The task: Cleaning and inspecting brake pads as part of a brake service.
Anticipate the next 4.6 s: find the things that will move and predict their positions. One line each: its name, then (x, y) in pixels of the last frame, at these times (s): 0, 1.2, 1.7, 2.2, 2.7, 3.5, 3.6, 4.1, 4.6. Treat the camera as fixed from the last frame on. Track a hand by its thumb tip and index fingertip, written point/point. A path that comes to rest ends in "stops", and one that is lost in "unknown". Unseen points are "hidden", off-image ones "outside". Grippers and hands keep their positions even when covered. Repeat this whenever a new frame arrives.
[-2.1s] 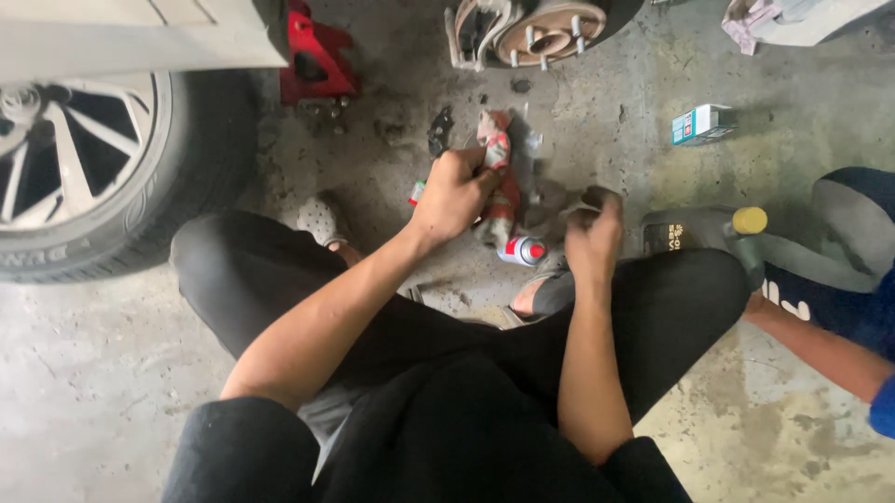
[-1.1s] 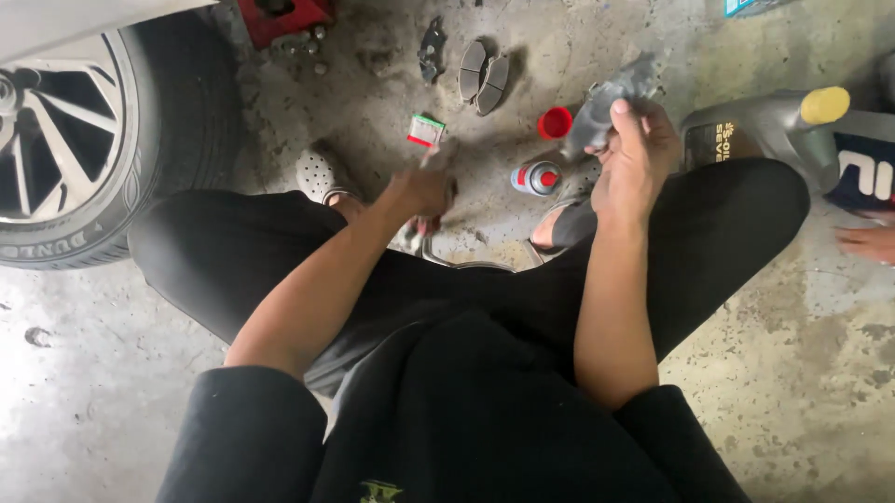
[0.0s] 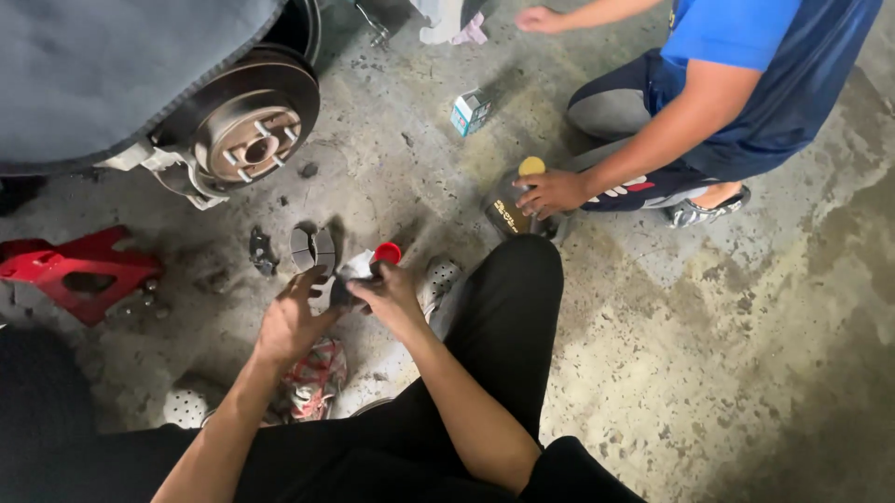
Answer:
thin metal brake pad shim: (352, 277) (338, 285) (342, 282) (344, 284) (349, 289) (362, 303) (363, 303) (416, 262) (393, 251)
left hand: (343, 307)/(323, 270) (341, 311)/(316, 270) (344, 309)/(324, 296) (340, 316)/(322, 290) (350, 313)/(328, 283) (345, 316)/(346, 283) (346, 317)/(347, 284) (314, 303)/(297, 283) (279, 319)/(271, 312)
right hand: (352, 283)/(362, 280) (349, 279)/(362, 286) (359, 271)/(369, 282) (357, 282)/(363, 293) (364, 280)/(364, 295) (366, 285)/(361, 295) (365, 288)/(358, 297) (398, 266)/(396, 273) (389, 237)/(385, 239)

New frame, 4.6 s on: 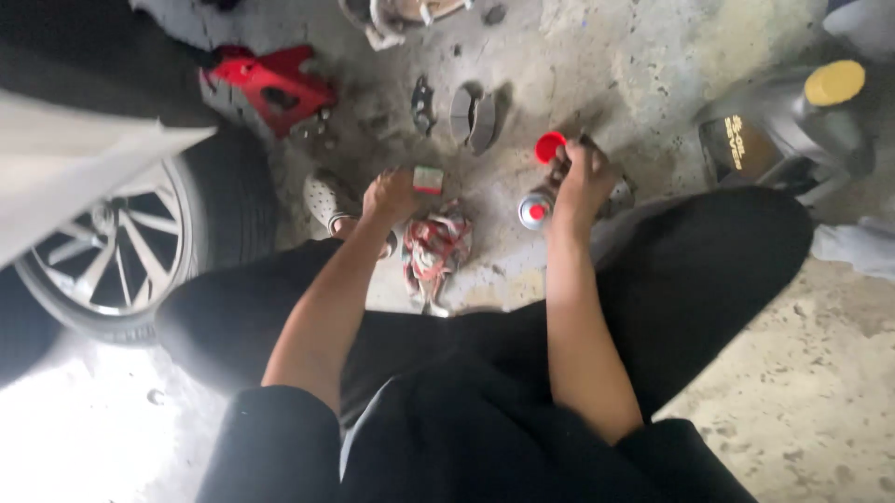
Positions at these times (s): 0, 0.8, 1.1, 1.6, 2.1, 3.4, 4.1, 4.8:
thin metal brake pad shim: (571, 161) (458, 139) (417, 131) (461, 118) (284, 172) (406, 202) (405, 197) (401, 186)
dark grey brake pad: (484, 122) (388, 132) (345, 136) (295, 148) (246, 172) (270, 198) (249, 209) (252, 208)
left hand: (422, 189)/(416, 179) (458, 85)/(437, 84) (348, 136)/(353, 138) (287, 143)/(346, 125) (256, 150)/(309, 124) (257, 148)/(333, 139) (229, 152)/(326, 146) (225, 150)/(331, 140)
right hand: (573, 140)/(565, 140) (501, 180)/(491, 163) (406, 147)/(415, 139) (452, 145)/(464, 123) (301, 223)/(303, 168) (382, 212)/(434, 158) (371, 215)/(434, 143) (371, 211)/(430, 141)

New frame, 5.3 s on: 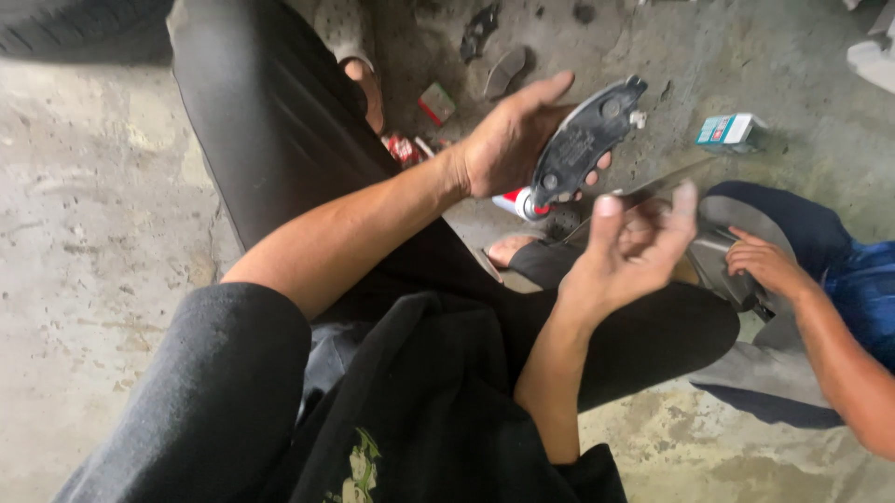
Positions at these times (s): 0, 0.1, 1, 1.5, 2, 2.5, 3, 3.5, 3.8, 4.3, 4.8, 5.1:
thin metal brake pad shim: (646, 196) (630, 184) (598, 145) (593, 144) (580, 161) (578, 174) (591, 175) (579, 177) (578, 176) stops
dark grey brake pad: (587, 142) (592, 136) (594, 142) (589, 139) (580, 157) (578, 170) (589, 169) (579, 170) (577, 172) (572, 171) stops
left hand: (566, 73)/(624, 124) (567, 79)/(621, 123) (575, 124)/(610, 155) (583, 138)/(602, 143) (589, 140)/(603, 150) (587, 154)/(596, 148) (571, 203)/(604, 162) (563, 186)/(586, 149) (558, 179)/(592, 153) (559, 166)/(587, 155) (555, 146)/(586, 152) (561, 161)/(586, 155)
right hand: (607, 199)/(680, 185) (582, 191)/(663, 176) (553, 158)/(640, 136) (555, 164)/(633, 138) (640, 176)/(628, 164) (620, 164)/(610, 180) (628, 171)/(614, 190) (614, 172)/(605, 178) (608, 174)/(601, 179) (596, 177)/(594, 178) (596, 174)/(594, 171) (594, 175)/(594, 170)

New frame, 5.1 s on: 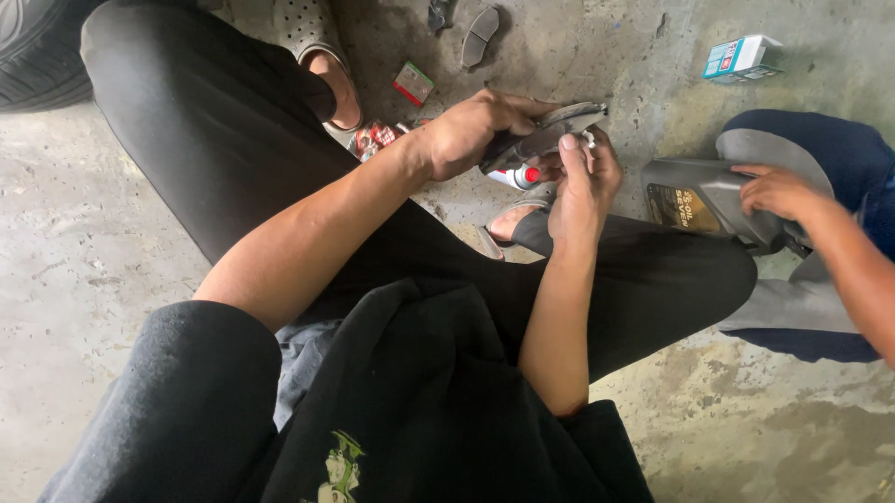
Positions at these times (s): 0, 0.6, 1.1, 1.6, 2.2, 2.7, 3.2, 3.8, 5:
thin metal brake pad shim: (544, 142) (540, 130) (559, 125) (563, 125) (551, 106) (539, 100) (535, 87) (528, 87) (431, 128)
dark grey brake pad: (543, 131) (542, 123) (563, 120) (567, 122) (556, 106) (546, 97) (540, 87) (532, 87) (431, 129)
left hand: (528, 127)/(557, 116) (531, 151)/(549, 121) (535, 130)/(539, 75) (549, 113)/(560, 122) (540, 103)/(537, 74) (544, 116)/(544, 81) (540, 116)/(540, 71) (537, 118)/(527, 69) (449, 146)/(433, 116)
right hand: (567, 136)/(568, 131) (548, 138)/(559, 131) (575, 147)/(589, 147) (574, 149)/(589, 151) (543, 143)/(566, 137) (529, 141)/(560, 133) (504, 140)/(547, 111) (516, 137)/(520, 118) unknown

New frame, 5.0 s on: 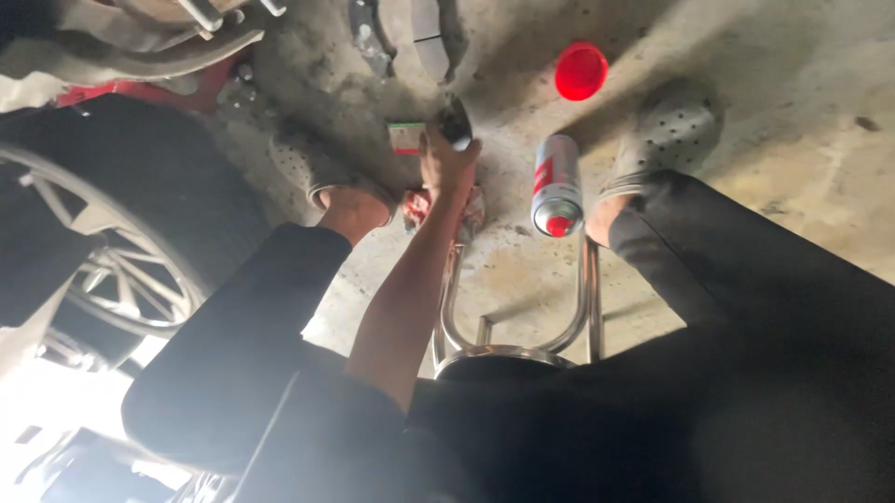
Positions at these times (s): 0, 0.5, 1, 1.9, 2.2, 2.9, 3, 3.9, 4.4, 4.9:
thin metal brake pad shim: (452, 123) (401, 46) (424, 66) (425, 151) (459, 107) (457, 101) (461, 101) (441, 92) stops
dark grey brake pad: (453, 123) (405, 44) (424, 72) (418, 171) (455, 116) (454, 110) (458, 111) (436, 91) stops
dark grey brake pad: (429, 38) (429, 38) (389, 53) (424, 331) (482, 284) (512, 262) (496, 294) (441, 244) (314, 146) (481, 132)
left hand: (475, 140)/(439, 119) (437, 57)/(384, 55) (414, 86)/(398, 64) (428, 196)/(417, 164) (460, 138)/(434, 112) (455, 137)/(421, 97) (448, 122)/(430, 108) (205, 276)/(196, 248) (277, 159)/(302, 158) (435, 128)/(407, 91)

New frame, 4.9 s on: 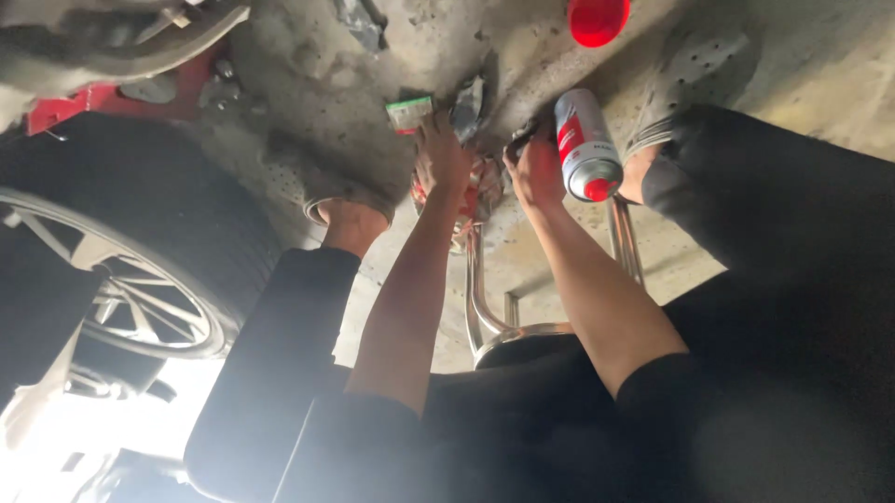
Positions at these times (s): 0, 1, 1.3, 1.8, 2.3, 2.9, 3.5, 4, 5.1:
thin metal brake pad shim: (468, 106) (482, 99) (478, 141) (294, 207) (296, 372) (381, 346) (417, 333) (401, 323) (269, 314)
left hand: (477, 144)/(444, 110) (467, 137)/(451, 105) (474, 145)/(467, 129) (313, 224)/(328, 222) (292, 385)/(332, 369) (409, 340)/(425, 337) (422, 348)/(444, 351) (413, 328)/(433, 328) (284, 341)/(275, 325)
right hand: (504, 153)/(537, 137) (486, 157)/(498, 154) (490, 149)/(498, 139) (333, 250)/(335, 238) (328, 393)/(309, 357) (418, 391)/(406, 380) (432, 363)/(418, 344) (415, 364)/(404, 335) (492, 176)/(492, 147)

